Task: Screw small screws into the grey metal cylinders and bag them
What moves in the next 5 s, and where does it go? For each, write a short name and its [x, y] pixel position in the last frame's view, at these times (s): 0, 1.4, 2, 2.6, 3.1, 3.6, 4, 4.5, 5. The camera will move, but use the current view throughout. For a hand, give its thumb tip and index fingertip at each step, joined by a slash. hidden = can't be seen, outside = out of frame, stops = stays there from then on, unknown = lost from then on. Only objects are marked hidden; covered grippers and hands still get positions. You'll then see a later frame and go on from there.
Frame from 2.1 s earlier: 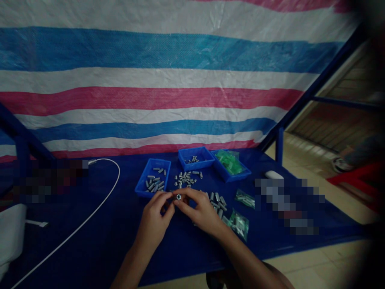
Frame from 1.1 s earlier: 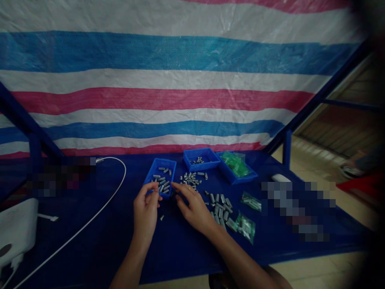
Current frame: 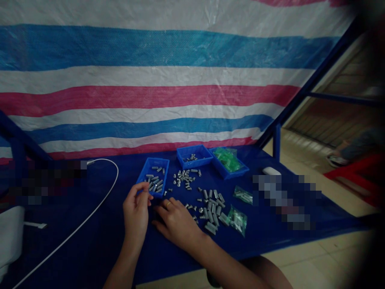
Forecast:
grey metal cylinder: [143, 190] [176, 197] [173, 194] [173, 195] [175, 193] [169, 192] [169, 194] [177, 193] [186, 193]
small silver screw: hidden [178, 196] [174, 193] [176, 192] [177, 192] [172, 191] hidden hidden hidden
left hand: [149, 187]/[150, 185] [175, 195]/[178, 199] [172, 194]/[176, 195] [172, 196]/[174, 190] [175, 195]/[176, 194] [170, 194]/[168, 188] [166, 198]/[169, 191] [168, 204]/[177, 194] [180, 198]/[183, 199]
right hand: [156, 222]/[156, 212] [180, 201]/[176, 191] [181, 194]/[179, 185] [175, 195]/[172, 196] [182, 197]/[176, 195] [181, 194]/[174, 188] [172, 193]/[170, 196] [172, 197]/[172, 200] [189, 196]/[188, 193]

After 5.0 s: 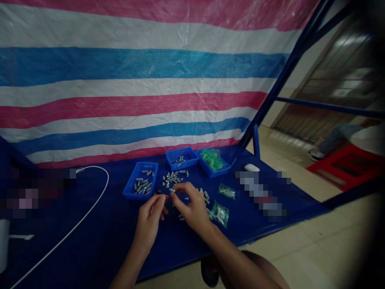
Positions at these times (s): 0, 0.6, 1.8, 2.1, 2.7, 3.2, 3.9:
grey metal cylinder: [171, 191] [167, 196] [159, 193] [157, 191] [162, 192] [166, 194] [158, 193]
left hand: [165, 196]/[170, 197] [168, 198]/[169, 193] [157, 192]/[160, 191] [157, 194]/[154, 186] [161, 200]/[160, 187] [162, 196]/[165, 195] [160, 198]/[159, 192]
right hand: [174, 194]/[173, 191] [172, 195]/[167, 196] [162, 199]/[156, 200] [163, 192]/[159, 191] [163, 192]/[162, 192] [170, 196]/[166, 186] [166, 193]/[164, 188]

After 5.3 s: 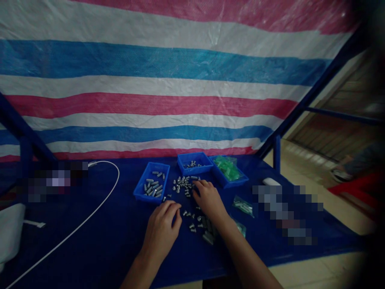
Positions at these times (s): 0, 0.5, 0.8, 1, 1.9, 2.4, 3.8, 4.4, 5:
left hand: [177, 211]/[183, 206] [177, 212]/[183, 207] [177, 210]/[183, 204] [175, 203]/[177, 198] [173, 199]/[174, 197] [173, 201]/[173, 193] [176, 203]/[175, 200] [174, 204]/[174, 196] [172, 199]/[174, 198]
right hand: [195, 189]/[193, 183] [196, 190]/[193, 189] [195, 186]/[191, 184] [181, 193]/[177, 191] [180, 198]/[175, 197] [175, 200]/[173, 198] [181, 203]/[174, 196] [174, 198]/[173, 199] [177, 200]/[171, 197]

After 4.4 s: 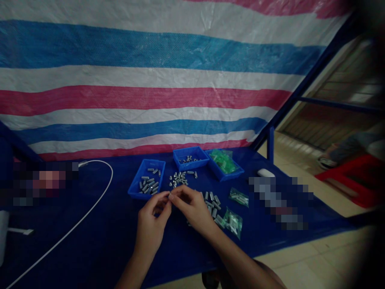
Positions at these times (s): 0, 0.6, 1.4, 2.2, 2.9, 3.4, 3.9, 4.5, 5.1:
left hand: [170, 201]/[170, 193] [168, 196]/[171, 195] [167, 197]/[167, 192] [169, 200]/[169, 193] [173, 202]/[176, 198] [174, 203]/[178, 201] [173, 203]/[176, 201] [174, 200]/[177, 199] [165, 195]/[168, 199]
right hand: [170, 195]/[169, 196] [173, 197]/[167, 194] [172, 193]/[167, 193] [172, 195]/[169, 195] [201, 158]/[199, 162] [190, 155]/[191, 157] [191, 174]/[191, 174] [188, 183]/[186, 185] [172, 194]/[167, 193]

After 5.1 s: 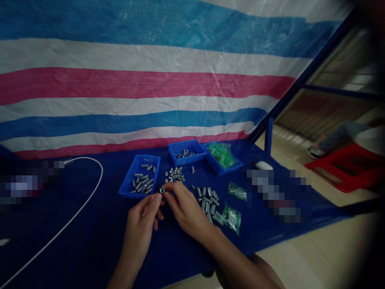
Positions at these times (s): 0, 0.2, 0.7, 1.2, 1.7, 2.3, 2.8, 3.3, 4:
grey metal cylinder: [162, 191] [161, 194] [164, 194] [167, 194] [171, 186] [163, 195] [166, 192] [156, 191] hidden
left hand: [159, 194]/[163, 198] [159, 193]/[162, 195] [161, 195]/[162, 191] [168, 203]/[166, 187] [163, 198]/[161, 188] [165, 198]/[164, 192] [161, 197]/[161, 187] [159, 196]/[153, 186] [142, 188]/[140, 180]
right hand: [167, 193]/[161, 191] [164, 196]/[159, 195] [166, 197]/[159, 193] [167, 195]/[167, 198] [171, 190]/[170, 186] [170, 199]/[161, 195] [167, 196]/[163, 191] [169, 200]/[161, 190] [225, 186]/[221, 180]

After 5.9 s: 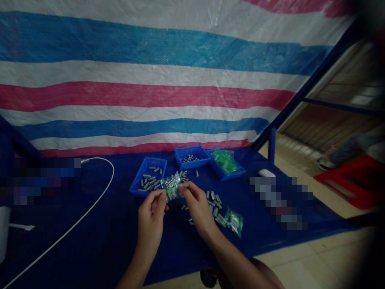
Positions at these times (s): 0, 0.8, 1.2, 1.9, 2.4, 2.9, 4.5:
small green plastic bag of metal parts: [171, 187] [175, 191] [176, 191] [175, 191] [176, 193] [177, 196] [209, 177]
left hand: [167, 193]/[167, 193] [168, 195]/[169, 195] [168, 195]/[169, 195] [168, 195]/[168, 195] [164, 194]/[168, 190] [172, 197]/[169, 192] [174, 203]/[176, 200]
right hand: [181, 186]/[180, 193] [182, 190]/[184, 198] [181, 191]/[183, 198] [182, 191]/[184, 201] [186, 190]/[179, 191] [181, 196]/[182, 182] [240, 162]/[235, 162]

